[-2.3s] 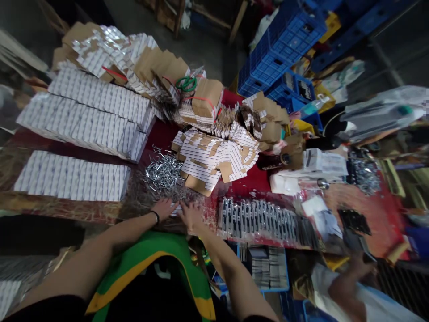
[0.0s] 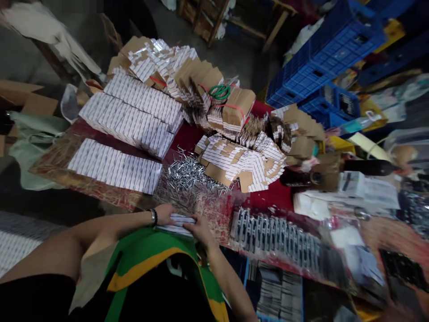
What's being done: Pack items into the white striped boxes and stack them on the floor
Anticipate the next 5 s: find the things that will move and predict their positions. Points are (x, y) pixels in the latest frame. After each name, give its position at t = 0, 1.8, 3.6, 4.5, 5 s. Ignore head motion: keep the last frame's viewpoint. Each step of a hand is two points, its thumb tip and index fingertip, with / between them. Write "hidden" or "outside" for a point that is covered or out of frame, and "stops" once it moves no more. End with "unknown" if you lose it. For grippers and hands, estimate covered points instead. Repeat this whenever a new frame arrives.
white striped box: (180, 224) (190, 203) (100, 150) hidden hidden
white striped box: hidden hidden hidden (206, 193) (181, 224)
right hand: (184, 223)/(187, 219) (204, 208)/(206, 203) unknown

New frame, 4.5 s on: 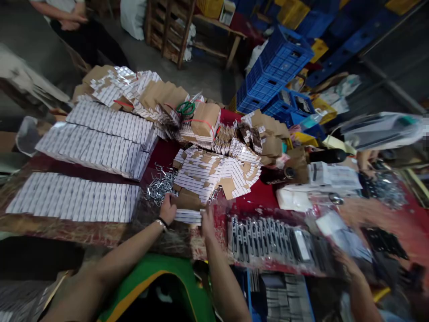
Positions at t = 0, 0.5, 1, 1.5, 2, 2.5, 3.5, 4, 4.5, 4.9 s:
white striped box: (188, 209) (164, 252) (178, 221) (190, 218) (185, 224) (183, 224) (156, 215) (93, 206) outside hidden
white striped box: hidden hidden hidden hidden hidden hidden (196, 183) (198, 182) (165, 218) (162, 247)
wrapped metal hardware piece: (231, 238) (231, 238) (231, 238) (237, 232) (204, 238) hidden hidden hidden hidden hidden
left hand: (176, 204)/(177, 195) (149, 247)/(153, 246) (167, 218)/(167, 221) (164, 203)/(162, 204) (174, 228)/(176, 219) (172, 227)/(177, 213) (151, 227)/(153, 214) unknown
right hand: (206, 207)/(205, 200) (175, 242)/(172, 240) (182, 218)/(182, 213) (226, 232)/(226, 225) (194, 235)/(198, 227) unknown

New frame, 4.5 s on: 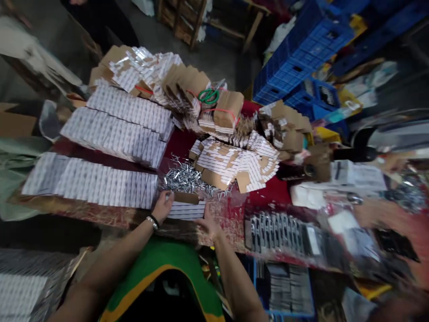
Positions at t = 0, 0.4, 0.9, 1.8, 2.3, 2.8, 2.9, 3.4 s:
white striped box: (186, 206) (184, 232) (179, 236) (209, 210) (200, 213) (199, 214) (196, 219) (198, 221)
wrapped metal hardware piece: (247, 233) (247, 233) (247, 233) (255, 226) (218, 222) hidden hidden hidden
left hand: (176, 195)/(173, 193) (171, 227)/(175, 215) (174, 238)/(174, 230) (190, 201)/(187, 199) (188, 217)/(193, 209) (188, 217)/(193, 205) (187, 221)/(193, 208) (193, 226)/(199, 212)

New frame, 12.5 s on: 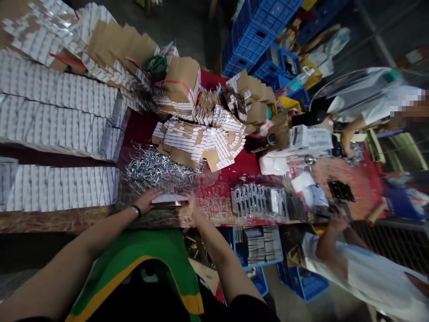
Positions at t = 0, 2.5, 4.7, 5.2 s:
white striped box: hidden (147, 232) (198, 196) (182, 199)
wrapped metal hardware piece: hidden (227, 204) (226, 207) (189, 200)
left hand: (158, 205)/(162, 193) (130, 228)/(137, 223) (189, 201)/(188, 193) (174, 204)/(173, 190)
right hand: (178, 205)/(180, 195) (159, 218)/(156, 220) (213, 208)/(216, 205) (196, 197)/(198, 197)

